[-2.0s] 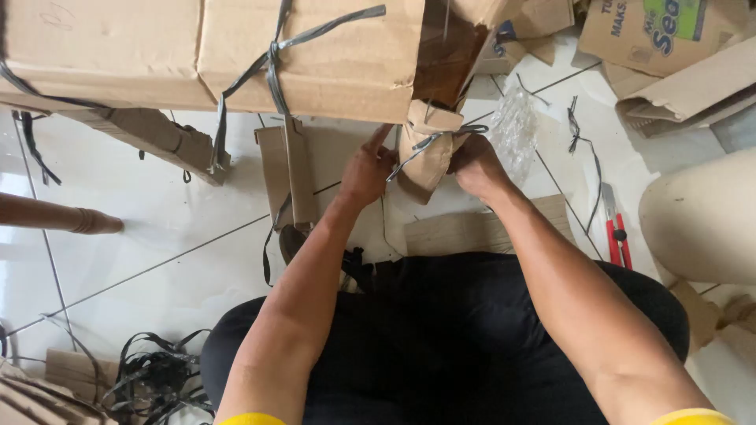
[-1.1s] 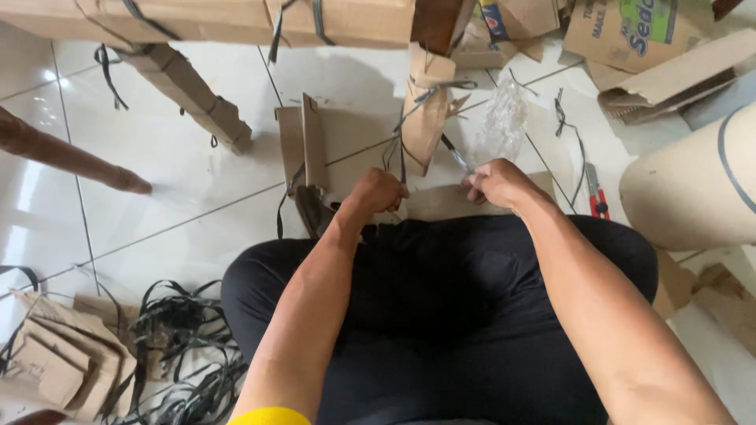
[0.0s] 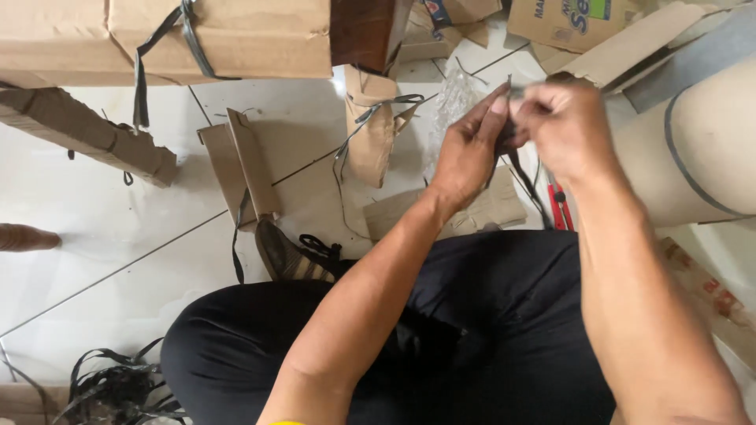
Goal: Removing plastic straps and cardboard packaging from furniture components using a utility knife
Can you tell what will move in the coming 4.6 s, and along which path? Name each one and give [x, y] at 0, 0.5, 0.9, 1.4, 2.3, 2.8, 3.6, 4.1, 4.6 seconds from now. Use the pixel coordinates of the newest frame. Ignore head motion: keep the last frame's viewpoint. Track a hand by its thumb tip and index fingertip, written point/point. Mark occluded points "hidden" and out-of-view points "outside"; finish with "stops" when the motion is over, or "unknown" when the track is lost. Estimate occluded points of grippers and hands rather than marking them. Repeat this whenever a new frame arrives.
bunch of black plastic strapping: [520, 159] [493, 128] [469, 156] [426, 194] [518, 170] [455, 159] [426, 189] [456, 205] [513, 160]
left hand: [504, 103]/[511, 85] [486, 127]/[484, 161] [459, 153]/[454, 183] [402, 154]/[416, 173] [496, 183]/[505, 195] [492, 171]/[509, 169] [306, 138]/[326, 143] [421, 188]/[358, 156] [486, 178]/[479, 196]
right hand: [512, 111]/[503, 110] [607, 1]/[617, 1] [620, 40]/[610, 46] [449, 220]/[455, 237] [535, 172]/[533, 184] [455, 156]/[451, 151] [487, 190]/[487, 221] [526, 203]/[526, 211] [565, 154]/[565, 182]

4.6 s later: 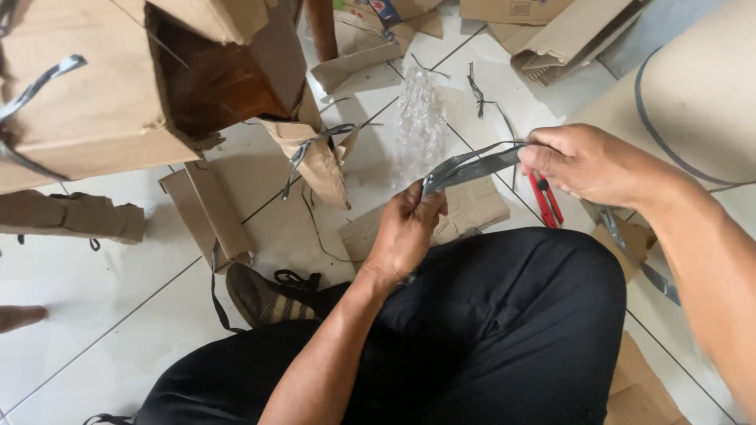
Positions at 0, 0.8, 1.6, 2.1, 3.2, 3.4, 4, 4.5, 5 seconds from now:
red utility knife: [545, 197] [545, 197] [540, 174] [556, 249] [662, 230] [622, 188] [645, 187] outside [678, 192]
bunch of black plastic strapping: [467, 169] [488, 117] [387, 116] [425, 122] [350, 199] [385, 170] [562, 163] [421, 179] [361, 200]
left hand: [440, 194]/[437, 214] [468, 169]/[475, 206] [376, 98]/[400, 132] [401, 65]/[413, 120] [389, 188]/[418, 204] [428, 172]/[467, 175] [586, 196]/[578, 241] [438, 194]/[456, 204] [375, 246]/[340, 246]
right hand: [521, 153]/[529, 180] [490, 89]/[483, 101] [528, 188]/[543, 174] [585, 256]/[546, 209] [603, 227]/[577, 156] [622, 215]/[610, 143] [648, 196]/[668, 100] [655, 256]/[686, 171] [659, 203]/[661, 184]

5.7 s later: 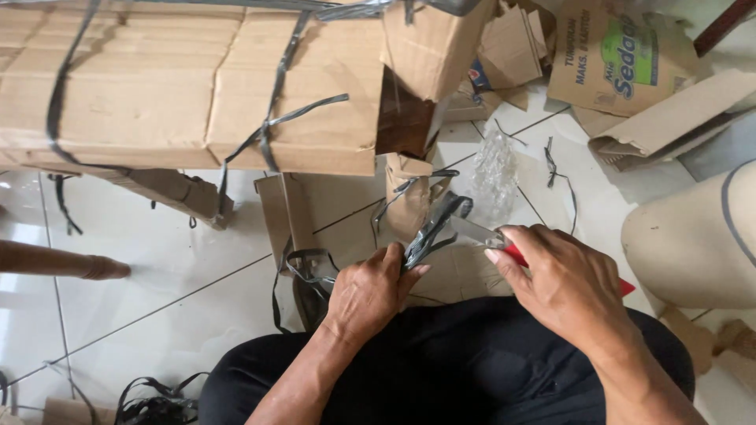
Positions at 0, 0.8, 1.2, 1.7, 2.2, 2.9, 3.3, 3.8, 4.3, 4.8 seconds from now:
red utility knife: [517, 253] [527, 262] [531, 245] [514, 249] [429, 287] [451, 284] [533, 241] [521, 215] [516, 205] [516, 205]
bunch of black plastic strapping: [425, 236] [444, 248] [463, 257] [187, 275] [203, 286] [189, 288] [246, 282] [324, 231] [339, 227] [335, 225]
left hand: [425, 271]/[394, 268] [433, 281]/[402, 277] [442, 295]/[417, 291] [186, 267]/[245, 285] [209, 276]/[264, 299] [138, 271]/[186, 292] [228, 262]/[273, 288] [310, 198]/[333, 202] [344, 233]/[340, 243] [349, 226]/[353, 230]
right hand: [497, 257]/[506, 235] [502, 267]/[513, 255] [502, 244]/[515, 231] [510, 260]/[499, 260] [414, 292]/[423, 285] [448, 287]/[444, 288] [510, 225]/[523, 235] [507, 188]/[522, 180] [464, 227]/[469, 235] [448, 242]/[452, 245]

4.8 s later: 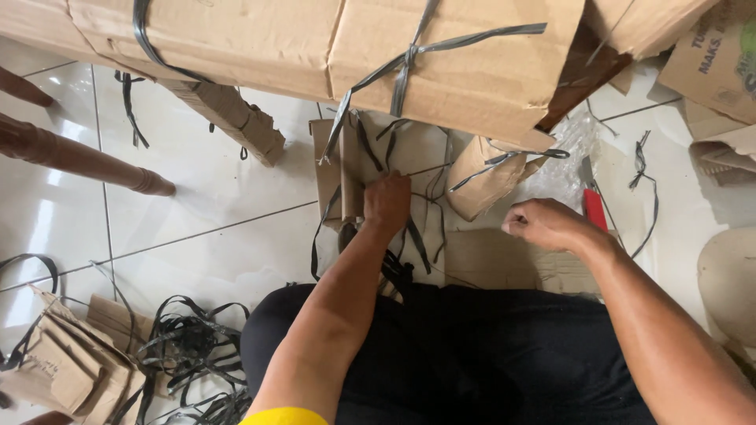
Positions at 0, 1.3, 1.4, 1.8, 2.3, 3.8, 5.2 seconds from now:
bunch of black plastic strapping: [390, 189] [409, 176] stops
short black plastic strip: hidden [496, 254] [496, 260] [485, 261] [502, 272] [484, 279] [484, 278]
left hand: [398, 191]/[402, 195] [499, 200]/[497, 196] [496, 200]/[496, 201] [504, 208]/[493, 212] [507, 221]/[508, 224] [505, 214]/[500, 214] [492, 201]/[488, 206]
right hand: [506, 230]/[508, 233] [501, 240]/[500, 245] [497, 250]/[495, 255] [517, 212]/[512, 201] [525, 212]/[515, 209] [512, 217]/[507, 201] [534, 206]/[529, 193]

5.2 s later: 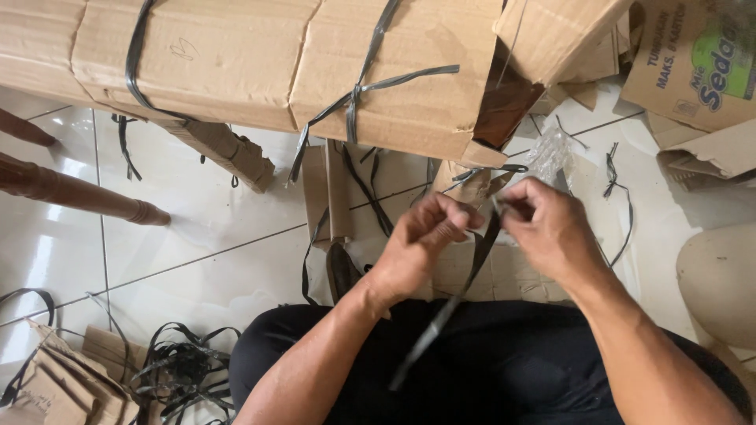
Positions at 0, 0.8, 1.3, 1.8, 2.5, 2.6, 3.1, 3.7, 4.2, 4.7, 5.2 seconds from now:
short black plastic strip: [463, 287] [563, 241] [553, 239] stops
short black plastic strip: hidden [222, 190] [450, 229] [484, 222] [492, 256] [491, 249] [490, 252] [504, 233] [507, 228] [509, 224] [511, 219]
left hand: [462, 213]/[460, 218] [199, 176]/[193, 186] [444, 240]/[444, 246] [479, 223]/[435, 160] [492, 213]/[462, 146] [499, 218]/[469, 151] [494, 204]/[461, 151] [500, 210]/[466, 165] [486, 216]/[466, 173] [489, 217]/[461, 170] [476, 197]/[444, 176]
right hand: [505, 216]/[501, 205] [601, 207]/[609, 193] [474, 289]/[455, 275] [499, 205]/[481, 197] [489, 182]/[489, 198] [485, 181]/[486, 188] [481, 209]/[486, 189] [503, 179]/[504, 156] [463, 185]/[473, 161] [459, 190]/[472, 171] [514, 147]/[498, 158]

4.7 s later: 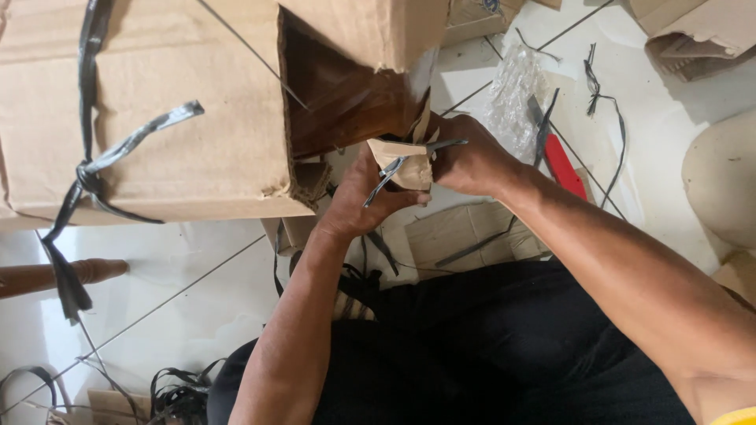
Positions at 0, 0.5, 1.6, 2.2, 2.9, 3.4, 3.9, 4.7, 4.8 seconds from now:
short black plastic strip: [470, 191] [474, 182] [421, 193] [433, 167] [412, 209] [415, 210] [412, 211] [416, 218] [416, 217]
left hand: [442, 194]/[400, 142] [427, 167]/[387, 152] [429, 168]/[400, 123] [435, 169]/[377, 154] [407, 190]/[408, 200] [428, 218]/[431, 230] [397, 207]/[406, 207] [420, 191]/[423, 195] [416, 193]/[422, 199]
right hand: [405, 165]/[415, 139] [457, 95]/[443, 113] [433, 130]/[427, 129] [441, 151]/[446, 164] [414, 178]/[407, 184] [410, 188]/[418, 207] [412, 205]/[418, 221] [415, 212]/[427, 237] [416, 214]/[429, 237]

